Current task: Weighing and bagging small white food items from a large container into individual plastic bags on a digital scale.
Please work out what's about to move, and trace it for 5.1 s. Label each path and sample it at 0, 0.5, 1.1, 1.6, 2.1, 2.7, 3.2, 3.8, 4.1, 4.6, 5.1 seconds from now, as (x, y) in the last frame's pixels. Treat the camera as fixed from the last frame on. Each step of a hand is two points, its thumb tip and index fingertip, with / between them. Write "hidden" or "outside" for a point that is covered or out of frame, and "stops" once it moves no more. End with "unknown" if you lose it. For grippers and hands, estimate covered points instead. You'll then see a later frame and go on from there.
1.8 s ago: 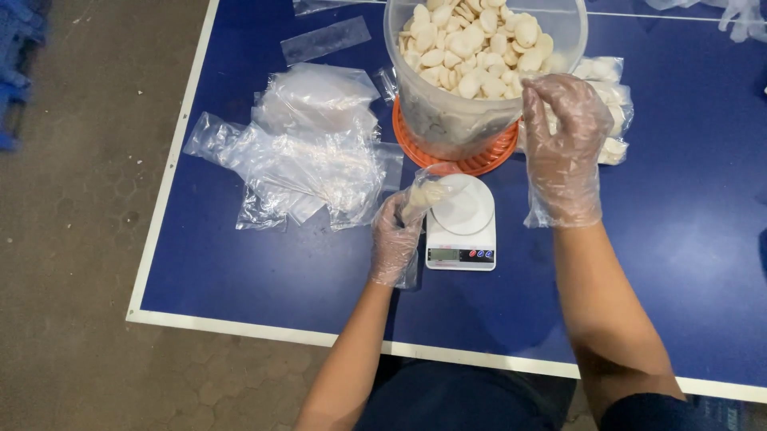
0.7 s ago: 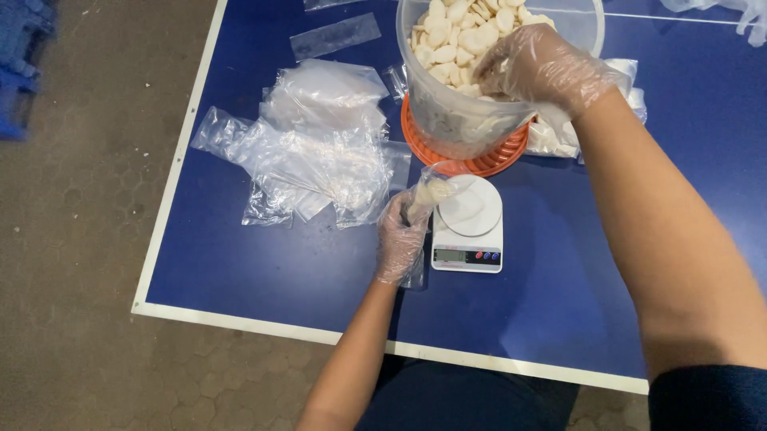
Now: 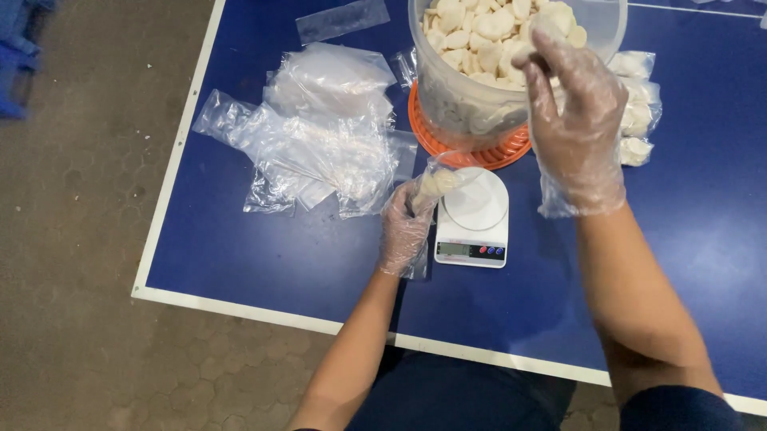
small clear plastic bag of white slices: (435, 186) (440, 190) (433, 201) (442, 189) (444, 194) (444, 202) (459, 216) (438, 218) (438, 194) stops
white oval food slice: (523, 56) (462, 170) hidden hidden hidden hidden hidden hidden hidden hidden hidden
left hand: (434, 197)/(424, 182) (440, 199)/(427, 183) (447, 209)/(428, 183) (430, 206)/(432, 196) (432, 206)/(424, 195) (444, 218)/(429, 188) (462, 251)/(427, 180) (455, 218)/(439, 210) (448, 211)/(432, 196) (448, 212)/(433, 193) (441, 208)/(425, 185)
right hand: (528, 60)/(540, 33) (465, 180)/(463, 152) (435, 208)/(430, 189) (445, 194)/(432, 166) (459, 184)/(466, 107) (480, 207)/(484, 198) (460, 193)/(462, 181) (434, 209)/(432, 210) (486, 45)/(490, 45) (487, 66)/(485, 56) (468, 107)/(478, 92)

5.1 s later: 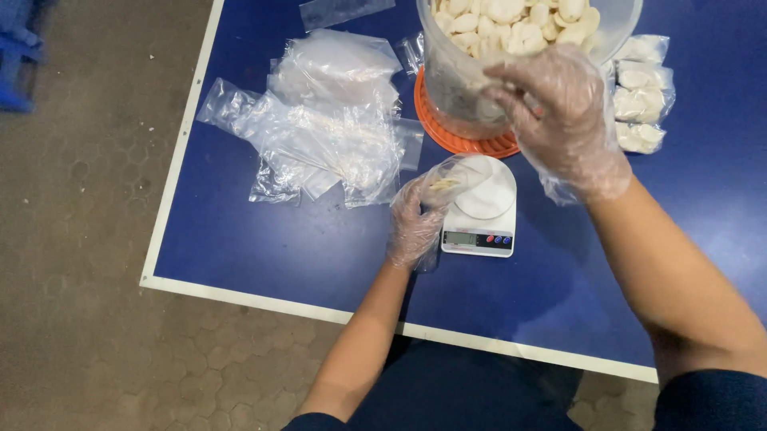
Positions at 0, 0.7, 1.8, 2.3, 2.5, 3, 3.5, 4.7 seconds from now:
small clear plastic bag of white slices: (447, 183) (450, 181) (449, 182) (449, 179) (449, 180) (457, 184) (458, 196) (487, 221)
left hand: (449, 195)/(433, 172) (453, 196)/(440, 174) (455, 193)/(438, 175) (453, 195)/(439, 174) (453, 195)/(439, 173) (460, 199)/(445, 179) (460, 210)/(443, 187) (479, 205)/(478, 198)
right hand: (479, 89)/(490, 73) (553, 38)/(551, 33) unknown

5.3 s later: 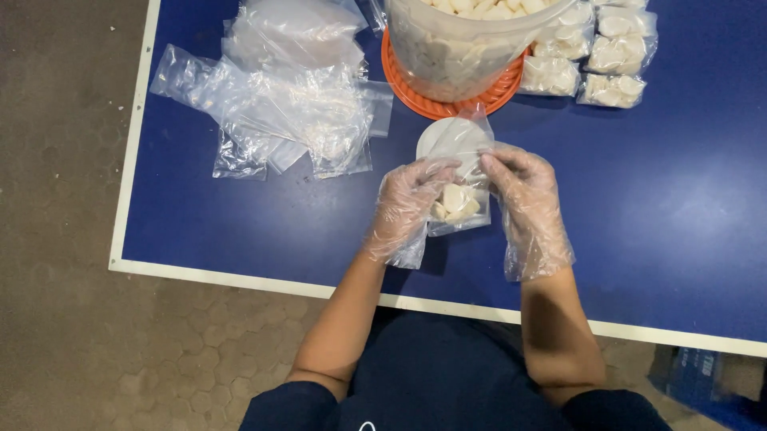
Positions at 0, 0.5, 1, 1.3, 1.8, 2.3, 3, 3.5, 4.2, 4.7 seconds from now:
small clear plastic bag of white slices: (457, 192) (469, 198) (463, 169) (463, 154) (452, 156) (452, 156) (451, 152) (448, 194) (454, 217) (481, 207)
left hand: (464, 173)/(462, 164) (466, 194)/(468, 163) (472, 171)/(454, 151) (460, 147)/(445, 136) (391, 151)/(383, 143) (370, 160)/(380, 184) (375, 157)/(386, 173) (420, 187)/(421, 156) (448, 224)/(450, 163) (472, 202)/(472, 184)
right hand: (475, 158)/(479, 150) (468, 174)/(474, 159) (486, 160)/(483, 148) (550, 149)/(548, 140) (532, 154)/(527, 148) (534, 154)/(528, 148) (443, 171)/(479, 134) (452, 205)/(467, 168) (467, 204)/(488, 163) (547, 145)/(556, 106)

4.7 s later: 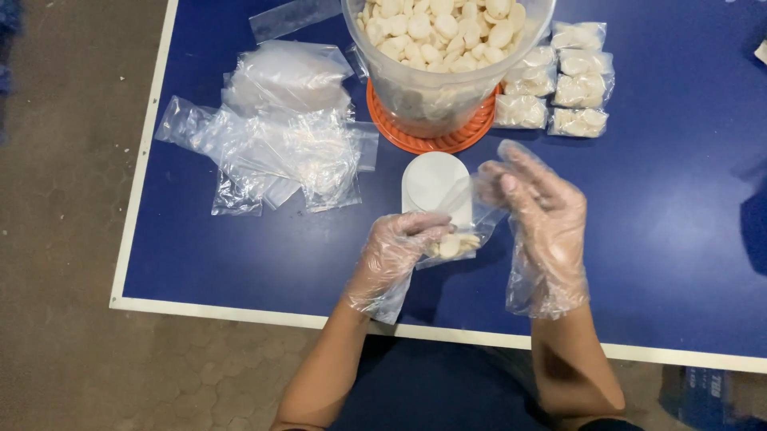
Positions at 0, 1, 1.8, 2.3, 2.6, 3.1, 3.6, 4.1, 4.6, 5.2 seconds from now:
small clear plastic bag of white slices: (455, 235) (441, 228) (443, 214) (448, 210) (455, 209) (459, 210) (457, 207) (463, 213) (460, 215) (456, 223)
left hand: (447, 230)/(446, 214) (433, 211)/(403, 145) (458, 221)/(449, 211) (450, 210)/(452, 201) (452, 210)/(445, 187) (449, 199)/(448, 191) (442, 195)/(442, 187) (469, 219)/(453, 189) (453, 207)/(447, 197) (449, 205)/(441, 197)
right hand: (502, 178)/(508, 144) (442, 232)/(451, 214) (458, 216)/(464, 184) (470, 218)/(476, 181) (459, 214)/(463, 203) (451, 223)/(461, 203) (448, 227)/(454, 183) (460, 226)/(466, 213) (456, 215)/(459, 207) (445, 226)/(447, 215)

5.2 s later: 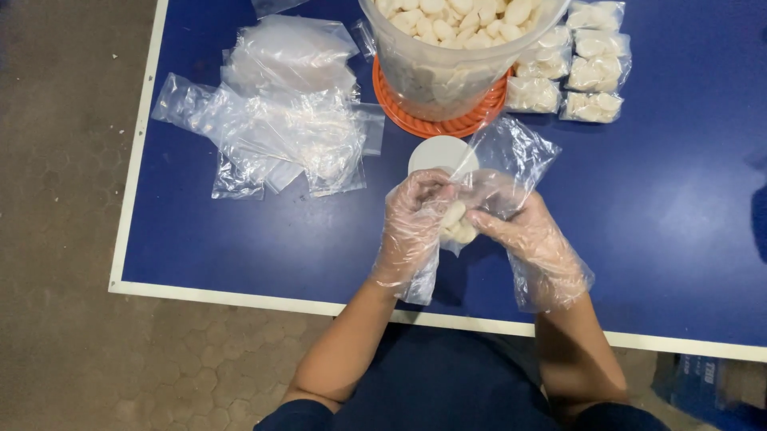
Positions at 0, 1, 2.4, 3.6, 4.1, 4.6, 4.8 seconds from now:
small clear plastic bag of white slices: (467, 210) (464, 201) (468, 225) (474, 235) (473, 236) (456, 220) (459, 229)
left hand: (462, 190)/(453, 181) (449, 197)/(450, 184) (490, 231)/(481, 213) (456, 236)/(445, 208) (487, 244)/(481, 213) (480, 224)/(477, 211) (475, 228)/(475, 217)
right hand: (457, 211)/(459, 201) (485, 191)/(490, 181) (509, 173)/(511, 170) (489, 222)/(486, 203) (472, 234)/(477, 182) (461, 222)/(457, 186) (456, 250)/(452, 205)

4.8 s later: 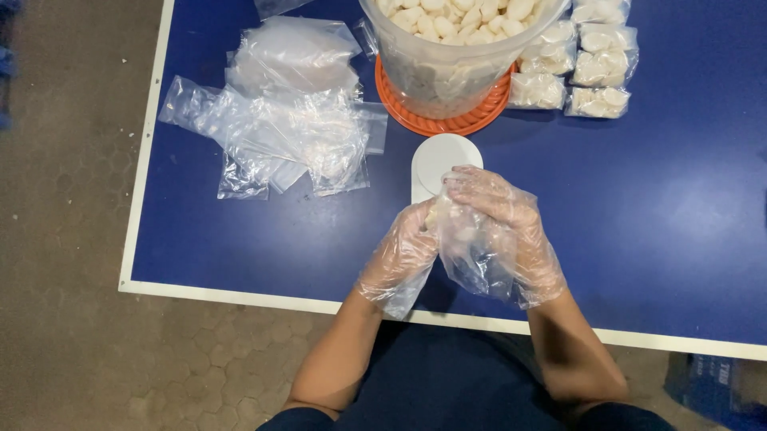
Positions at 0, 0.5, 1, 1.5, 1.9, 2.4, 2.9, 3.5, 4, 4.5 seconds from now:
small clear plastic bag of white slices: (461, 227) (461, 230) (456, 225) (453, 207) (457, 220) (454, 226) (461, 207) (467, 214) (460, 221) (465, 221)
left hand: (478, 226)/(479, 215) (464, 225)/(476, 213) (458, 210)/(469, 207) (448, 193)/(459, 179) (484, 239)/(476, 212) (440, 200)/(426, 168) (470, 224)/(458, 189) (468, 231)/(472, 195) (470, 235)/(478, 205) (463, 229)/(474, 206)
right hand: (459, 248)/(454, 203) (460, 236)/(447, 217) (460, 249)/(444, 228) (437, 240)/(441, 206) (445, 237)/(439, 209) (453, 240)/(447, 218) (474, 219)/(501, 161) (462, 227)/(465, 217) (484, 232)/(494, 194) (531, 195)/(542, 200)

